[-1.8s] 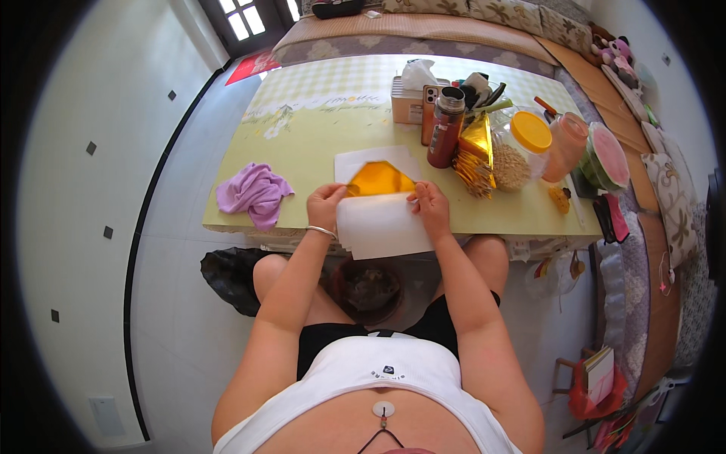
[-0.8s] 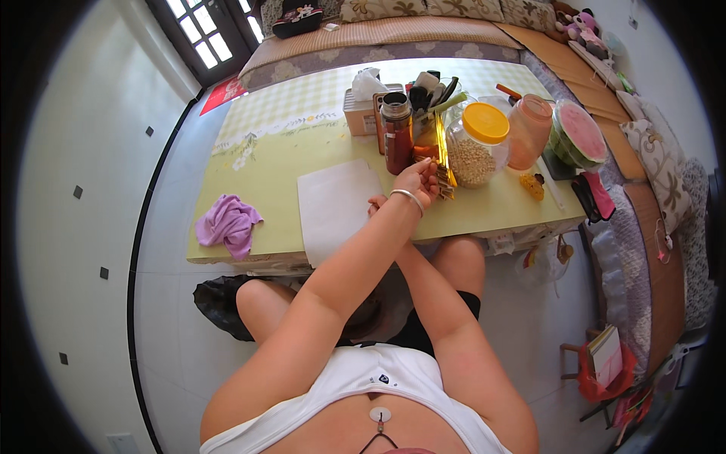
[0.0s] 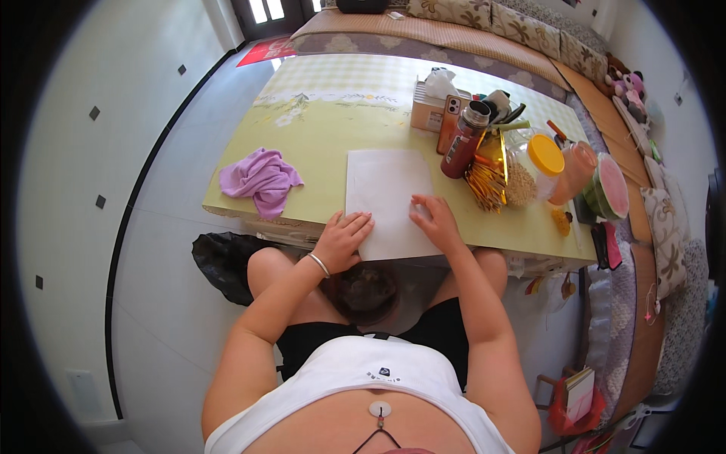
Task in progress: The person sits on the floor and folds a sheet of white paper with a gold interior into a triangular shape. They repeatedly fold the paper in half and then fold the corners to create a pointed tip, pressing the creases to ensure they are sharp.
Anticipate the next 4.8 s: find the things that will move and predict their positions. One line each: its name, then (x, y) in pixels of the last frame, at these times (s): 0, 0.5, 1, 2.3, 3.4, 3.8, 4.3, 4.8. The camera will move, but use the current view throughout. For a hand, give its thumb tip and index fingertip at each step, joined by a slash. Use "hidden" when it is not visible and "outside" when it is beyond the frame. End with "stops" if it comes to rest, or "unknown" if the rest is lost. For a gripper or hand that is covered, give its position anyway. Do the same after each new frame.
white and gold foil paper sheet: (390, 202) (395, 206) (391, 197) (380, 194) (378, 195) (376, 195) (377, 198) (382, 211)
left hand: (360, 257)/(373, 225) (361, 213)/(356, 218) (358, 206)/(347, 186) (354, 215)/(362, 203) (340, 192)/(341, 189) (343, 188)/(341, 189) (343, 190)/(341, 196) (350, 208)/(339, 209)
right hand: (413, 217)/(416, 198) (430, 228)/(431, 215) (428, 205)/(435, 214) (407, 234)/(419, 207) (410, 186)/(415, 175) (410, 184)/(410, 184) (412, 188)/(412, 192) (415, 204)/(421, 210)

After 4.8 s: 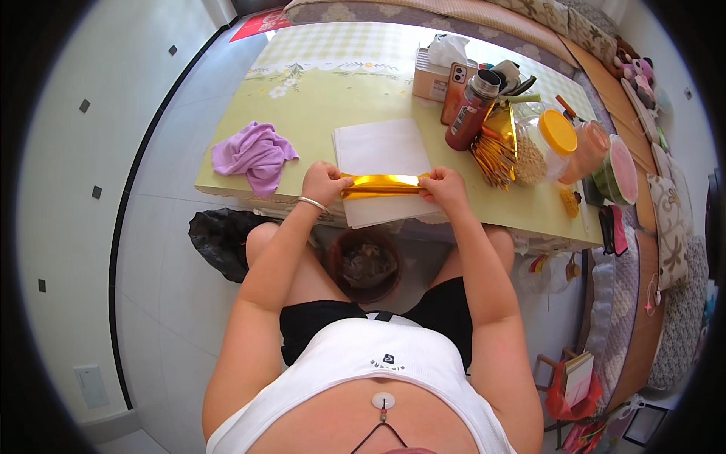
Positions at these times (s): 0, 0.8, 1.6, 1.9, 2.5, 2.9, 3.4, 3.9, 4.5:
white and gold foil paper sheet: (383, 185) (388, 190) (393, 191) (386, 193) (396, 189) (401, 184) (385, 175) (389, 181) (390, 175)
left hand: (349, 181)/(338, 183) (356, 198)/(346, 197) (367, 198)/(383, 187) (362, 211)/(376, 190) (372, 203)/(372, 198) (372, 181)/(376, 183) (396, 229)/(397, 197) (364, 201)/(362, 198) (364, 167)/(359, 159)
right hand: (418, 178)/(425, 183) (422, 185)/(431, 187) (418, 186)/(424, 174) (392, 213)/(395, 184) (417, 202)/(419, 180) (431, 187)/(432, 162) (414, 204)/(412, 200) (410, 201)/(413, 198) (418, 171)/(425, 174)

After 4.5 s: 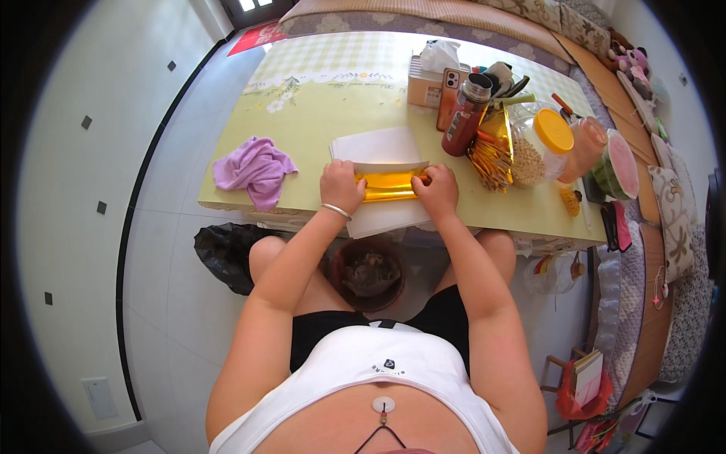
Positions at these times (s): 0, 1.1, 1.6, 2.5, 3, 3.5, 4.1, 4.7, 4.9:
white and gold foil paper sheet: (388, 184) (385, 187) (379, 175) (379, 173) (378, 172) (378, 179) stops
white and gold foil paper sheet: (378, 150) (378, 150) (378, 150) (378, 150) (378, 150) (378, 150) (387, 206) stops
left hand: (362, 178)/(357, 170) (368, 226)/(363, 182) (398, 201)/(393, 202) (392, 185)/(384, 191) (390, 183)/(383, 190) (364, 205)/(362, 190) (350, 207)/(352, 202) (355, 187)/(353, 174) (355, 186)/(353, 174)
right hand: (416, 179)/(423, 181) (412, 212)/(414, 189) (414, 202)/(414, 196) (405, 191)/(407, 174) (389, 220)/(397, 179) (394, 227)/(384, 200) (380, 210)/(388, 205) (379, 202)/(384, 192) (379, 202)/(377, 185)

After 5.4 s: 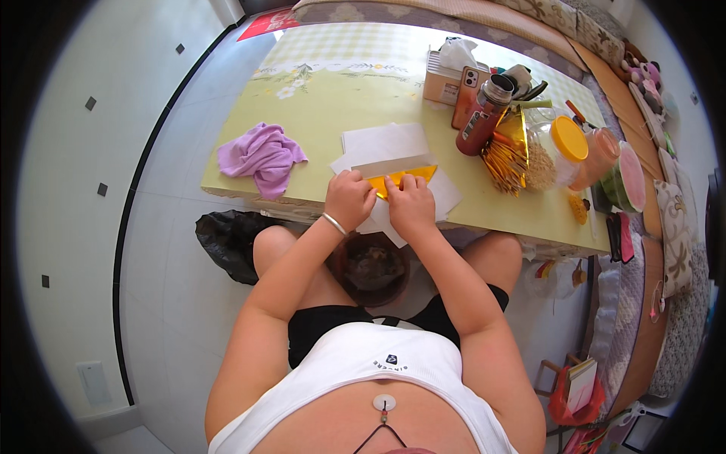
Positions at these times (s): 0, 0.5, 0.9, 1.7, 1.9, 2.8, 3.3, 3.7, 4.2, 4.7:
white and gold foil paper sheet: (392, 178) (400, 192) (402, 189) (397, 159) (394, 154) (394, 163) (394, 168) (399, 189) (428, 166) (570, 171)
white and gold foil paper sheet: (399, 199) (399, 199) (396, 177) (397, 190) (398, 188) (400, 192) (416, 179) (440, 177) (450, 197) (431, 172)
left hand: (370, 195)/(368, 189) (383, 181)/(384, 168) (376, 199)/(381, 181) (358, 173)/(357, 165) (360, 163)/(357, 162) (357, 173)/(357, 160) (357, 168)/(359, 161) (370, 176)/(372, 174) (365, 174)/(365, 169) (469, 178)/(469, 173)
right hand: (394, 197)/(388, 178) (417, 172)/(417, 149) (416, 193)/(419, 167) (427, 163)/(430, 161) (424, 163)/(429, 163) (423, 166)/(422, 165) (419, 164)/(431, 144) (392, 180)/(394, 176) (442, 175)/(440, 168) (424, 186)/(425, 176)

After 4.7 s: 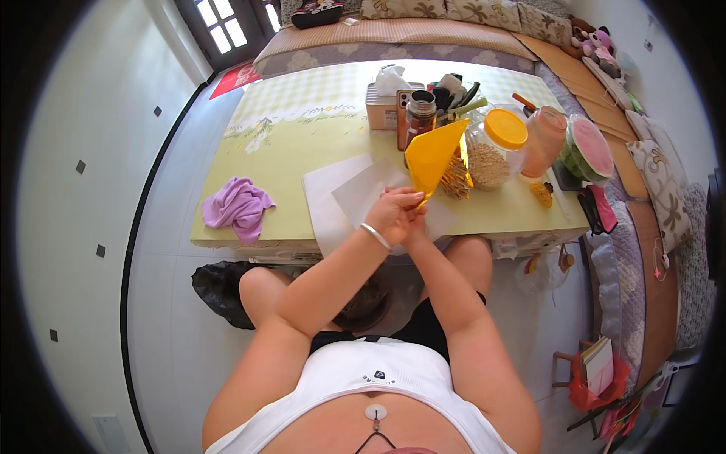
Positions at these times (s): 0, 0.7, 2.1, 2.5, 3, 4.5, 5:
white and gold foil paper sheet: (432, 154) (457, 149) (435, 175) stops
white and gold foil paper sheet: (374, 195) (373, 197) (353, 204) (353, 205) (353, 205) (347, 200) (348, 203)
left hand: (416, 192)/(415, 188) (444, 160)/(442, 168) (324, 220)/(316, 226) (325, 216)/(316, 224) (334, 218)/(334, 210) (312, 206)/(312, 199) (316, 204)/(316, 202)
right hand: (383, 209)/(383, 200) (384, 211)/(383, 197) (387, 205)/(394, 207) (386, 203)/(397, 208) (386, 204)/(395, 204) (382, 199)/(385, 184) (378, 191)/(384, 176)

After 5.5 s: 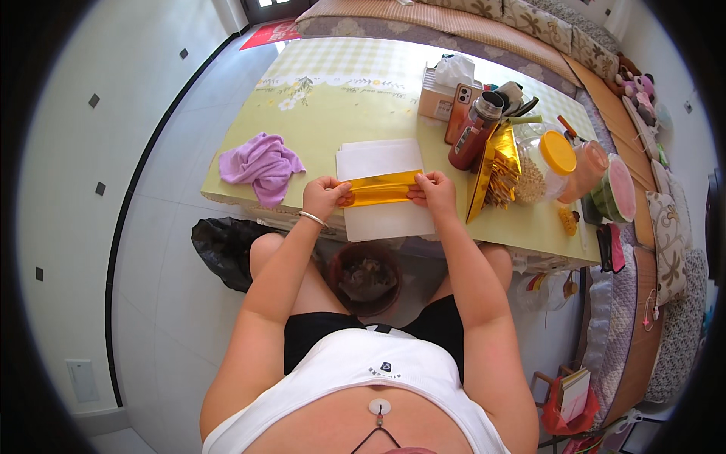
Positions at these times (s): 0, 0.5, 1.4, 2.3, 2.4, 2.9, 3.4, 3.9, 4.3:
white and gold foil paper sheet: (382, 188) (386, 197) (386, 200) (381, 202) (383, 202) (393, 196) (405, 201) (415, 193) (389, 193)
left hand: (349, 184)/(345, 188) (353, 208)/(347, 202) (358, 202)/(348, 200) (367, 229)/(356, 194) (359, 228)/(346, 194) (387, 207)/(379, 201) (380, 193)/(392, 191) (395, 226)/(400, 203) (367, 218)/(366, 214)
right hand: (416, 174)/(417, 181) (419, 187)/(423, 193) (422, 194)/(426, 192) (401, 221)/(405, 192) (414, 214)/(418, 190) (415, 196)/(415, 194) (430, 208)/(432, 176) (404, 223)/(406, 221) (410, 218)/(413, 215)

